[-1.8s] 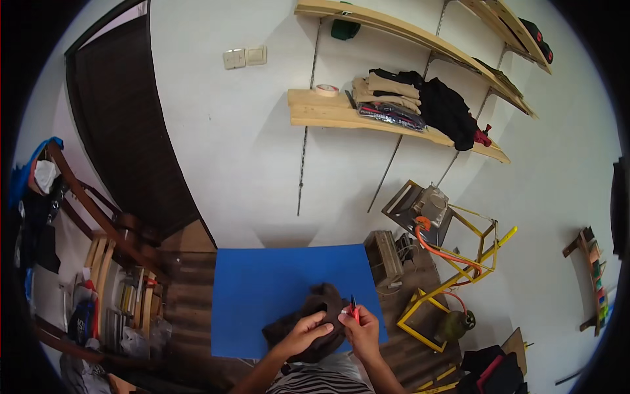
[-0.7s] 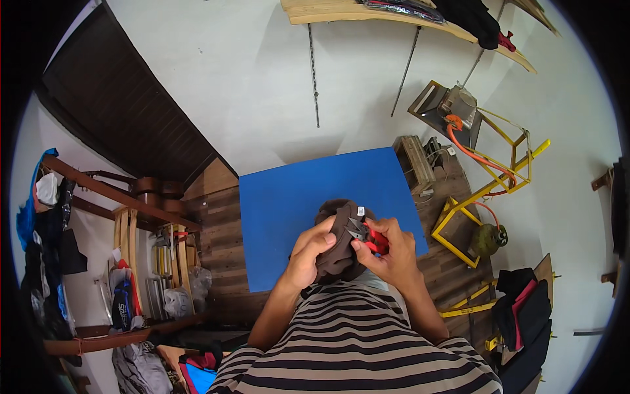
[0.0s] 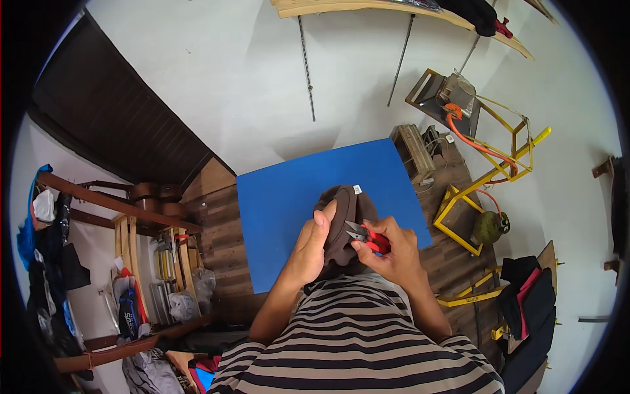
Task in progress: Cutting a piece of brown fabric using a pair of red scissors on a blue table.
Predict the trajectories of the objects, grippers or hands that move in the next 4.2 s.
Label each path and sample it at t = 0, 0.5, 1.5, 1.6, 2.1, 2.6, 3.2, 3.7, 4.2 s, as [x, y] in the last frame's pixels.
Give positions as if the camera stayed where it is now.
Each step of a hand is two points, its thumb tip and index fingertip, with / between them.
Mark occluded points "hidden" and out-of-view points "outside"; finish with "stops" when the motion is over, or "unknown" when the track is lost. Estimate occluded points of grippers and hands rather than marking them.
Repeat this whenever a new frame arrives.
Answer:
brown fabric garment: [343, 227] [346, 226] [334, 231] [337, 230] [341, 223] [361, 218] [378, 210] [381, 210] [390, 215]
red thread snip scissors: [368, 237] [369, 240] [364, 247] [367, 250] [373, 243] [406, 215] [399, 183] [412, 202] [412, 206]
left hand: [314, 206]/[351, 195] [320, 204]/[346, 191] [298, 186]/[323, 185] [305, 182]/[324, 185] [316, 169]/[332, 175] [343, 159]/[356, 166] [381, 214]/[377, 212] [376, 176]/[388, 172] [396, 178]/[403, 173]
right hand: [353, 247]/[370, 229] [356, 250]/[373, 232] [359, 254]/[364, 238] [360, 256]/[367, 241] [367, 247]/[373, 235] [385, 220]/[397, 206] [384, 187]/[394, 193] [406, 211]/[418, 196] [407, 215]/[420, 203]

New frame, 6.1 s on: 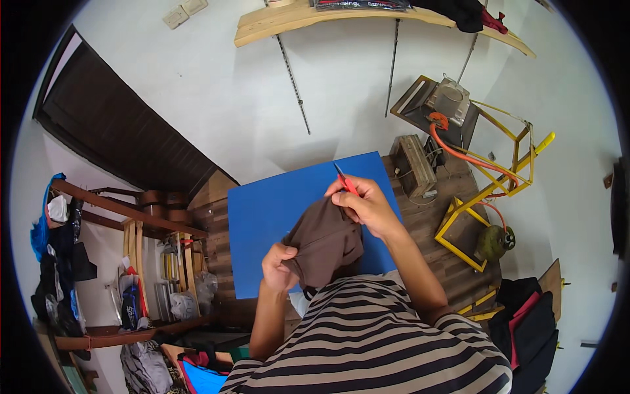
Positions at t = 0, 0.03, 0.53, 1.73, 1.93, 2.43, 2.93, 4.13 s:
brown fabric garment: [323, 241] [323, 242] [293, 204] [310, 227] [306, 228] [309, 234] [314, 238] [321, 244]
red thread snip scissors: [345, 181] [348, 181] [358, 174] [331, 253] [333, 251] [342, 241] [343, 239] [356, 233]
left hand: [288, 247]/[314, 222] [286, 247]/[313, 222] [214, 211]/[257, 180] [293, 271]/[325, 242] [307, 271]/[320, 230] [318, 281]/[324, 226] [312, 289]/[320, 232] [319, 296]/[323, 242]
right hand: [336, 198]/[334, 200] [337, 195]/[335, 198] [338, 177]/[340, 174] [321, 264]/[333, 250] [321, 257]/[334, 246] [331, 244]/[347, 234] [329, 244]/[345, 236] [344, 236]/[358, 229]

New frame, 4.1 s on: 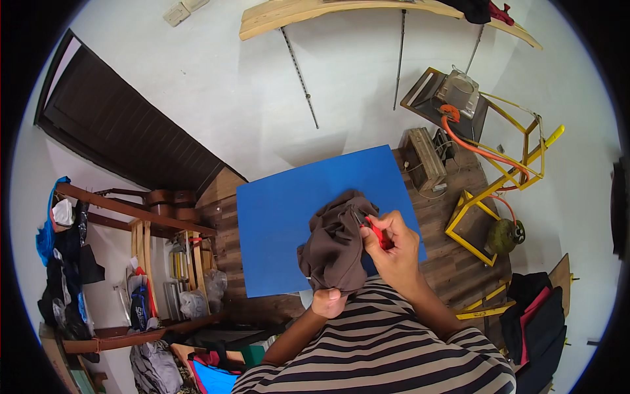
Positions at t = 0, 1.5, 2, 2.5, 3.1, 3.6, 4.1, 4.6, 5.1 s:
brown fabric garment: [337, 241] [307, 253] [314, 244] [314, 244] [318, 240] [331, 234] [330, 235] [311, 234] [295, 261]
red thread snip scissors: [373, 230] [367, 230] [379, 227] [361, 227] [390, 216] [418, 208] [440, 231] [473, 188] [387, 220]
left hand: [335, 295]/[338, 238] [267, 262]/[267, 235] [270, 252]/[273, 223] [281, 265]/[284, 232] [267, 259]/[264, 229] [281, 240]/[275, 213] [290, 226]/[292, 207] [240, 218]/[244, 196] [231, 244]/[246, 245]
right hand: [361, 232]/[375, 225] [357, 233]/[354, 246] [360, 235]/[366, 230] [344, 234]/[348, 234] [370, 219]/[367, 209] [406, 211]/[399, 199] [416, 245]/[420, 220] [454, 172]/[449, 164] [362, 218]/[365, 211]

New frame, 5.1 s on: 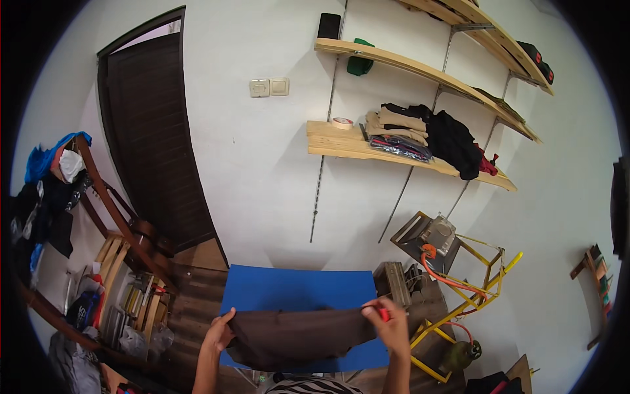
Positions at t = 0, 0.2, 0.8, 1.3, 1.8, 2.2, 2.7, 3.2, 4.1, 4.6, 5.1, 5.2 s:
brown fabric garment: [295, 337] [277, 340] [299, 335] [327, 327] [350, 315] [339, 312] [305, 312] [304, 328] [317, 309] [319, 324] [306, 322] [305, 320]
red thread snip scissors: [383, 313] [332, 328] [332, 322] [365, 317] [393, 303] [381, 301] [365, 301] [332, 317] [389, 287] [357, 295] [355, 290] [354, 292]
left hand: [232, 308]/[240, 314] [245, 317]/[229, 309] [299, 322]/[292, 319] [318, 304]/[305, 305] [338, 286]/[324, 289] [318, 278]/[307, 269] [251, 275]/[252, 281] [320, 326]/[323, 303] [275, 317]/[272, 301] [307, 328]/[297, 329] [276, 317]/[303, 309] [273, 314]/[302, 305]
right hand: [366, 310]/[368, 307] [316, 328]/[318, 322] [313, 334]/[319, 319] [356, 322]/[361, 311] [377, 305]/[378, 304] [367, 301]/[364, 299] [349, 295]/[349, 297] [316, 315]/[324, 312] [364, 286]/[365, 285] [337, 296]/[338, 296] [345, 285]/[347, 282] [350, 292]/[348, 287]

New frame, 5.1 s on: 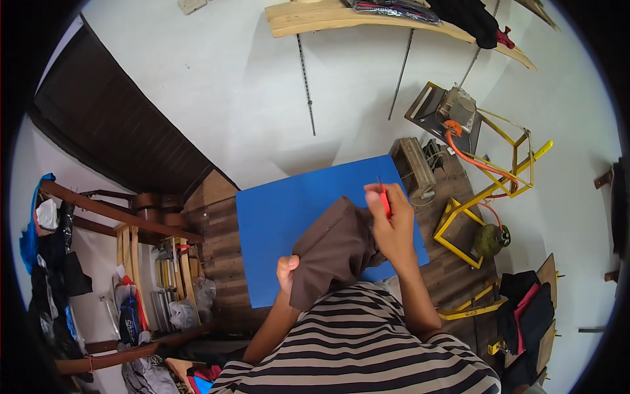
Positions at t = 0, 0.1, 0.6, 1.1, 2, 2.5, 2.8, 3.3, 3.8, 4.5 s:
brown fabric garment: [333, 251] [330, 249] [323, 250] [324, 250] [323, 250] [327, 253] [321, 258] [293, 261] [287, 260] [372, 226]
red thread snip scissors: [384, 200] [383, 202] [356, 225] [357, 227] [349, 236] [370, 216] [360, 211] [315, 205] [319, 245] [402, 207]
left hand: [295, 258]/[325, 232] [290, 256]/[323, 229] [283, 261]/[318, 232] [280, 264]/[319, 232] [291, 264]/[326, 235] [288, 262]/[325, 233] [284, 272]/[309, 256] [248, 270]/[278, 240] [243, 268]/[278, 239] [344, 238]/[371, 203]
right hand: [371, 195]/[371, 190] [379, 205]/[374, 196] [345, 231]/[359, 214] [346, 229]/[357, 223] [340, 237]/[352, 228] [365, 209]/[369, 203] [344, 218]/[349, 219] [303, 205]/[311, 191] [308, 249]/[326, 239] [390, 207]/[403, 202]

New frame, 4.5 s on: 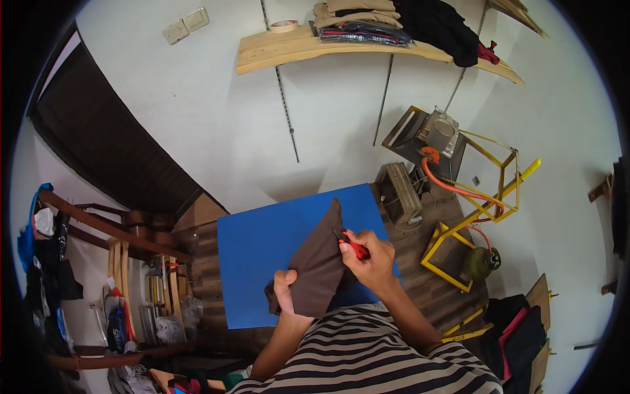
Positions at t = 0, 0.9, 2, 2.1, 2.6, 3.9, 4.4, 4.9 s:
brown fabric garment: [317, 264] [322, 254] [335, 276] [335, 277] [346, 274] [335, 265] [334, 276] [343, 283]
red thread snip scissors: [352, 245] [353, 231] [358, 269] [360, 271] [395, 227] [380, 231] [360, 273] [370, 286]
left hand: [287, 275]/[319, 241] [296, 256]/[328, 223] [313, 277]/[346, 251] [316, 278]/[349, 251] [319, 277]/[347, 252] [299, 280]/[330, 250] [303, 287]/[333, 256] [316, 294]/[350, 264]
right hand: [341, 245]/[354, 240] [341, 232]/[354, 227] [349, 270]/[361, 266] [350, 271]/[360, 265] [384, 228]/[387, 221] [369, 232]/[379, 227] [348, 277]/[364, 271] [355, 290]/[372, 282]

